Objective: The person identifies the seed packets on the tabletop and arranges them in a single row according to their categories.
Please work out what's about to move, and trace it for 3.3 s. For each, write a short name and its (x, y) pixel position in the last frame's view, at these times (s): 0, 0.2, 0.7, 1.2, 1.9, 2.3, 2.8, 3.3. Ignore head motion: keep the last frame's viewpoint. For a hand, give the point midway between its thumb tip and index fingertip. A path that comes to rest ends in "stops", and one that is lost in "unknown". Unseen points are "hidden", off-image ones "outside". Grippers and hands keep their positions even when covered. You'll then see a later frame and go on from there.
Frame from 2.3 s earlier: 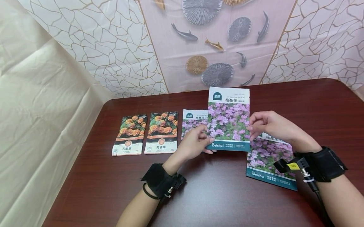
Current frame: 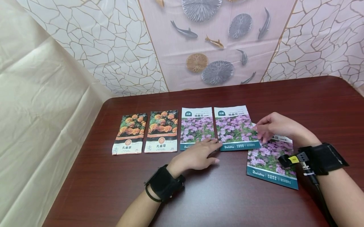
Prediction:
purple flower seed packet: (271, 156) (271, 156) (271, 156) (272, 155) (275, 147) (279, 140) (277, 131) (275, 128)
right hand: (256, 129) (258, 127) (262, 138) (266, 149) (270, 143) (273, 131) (274, 123) (273, 121)

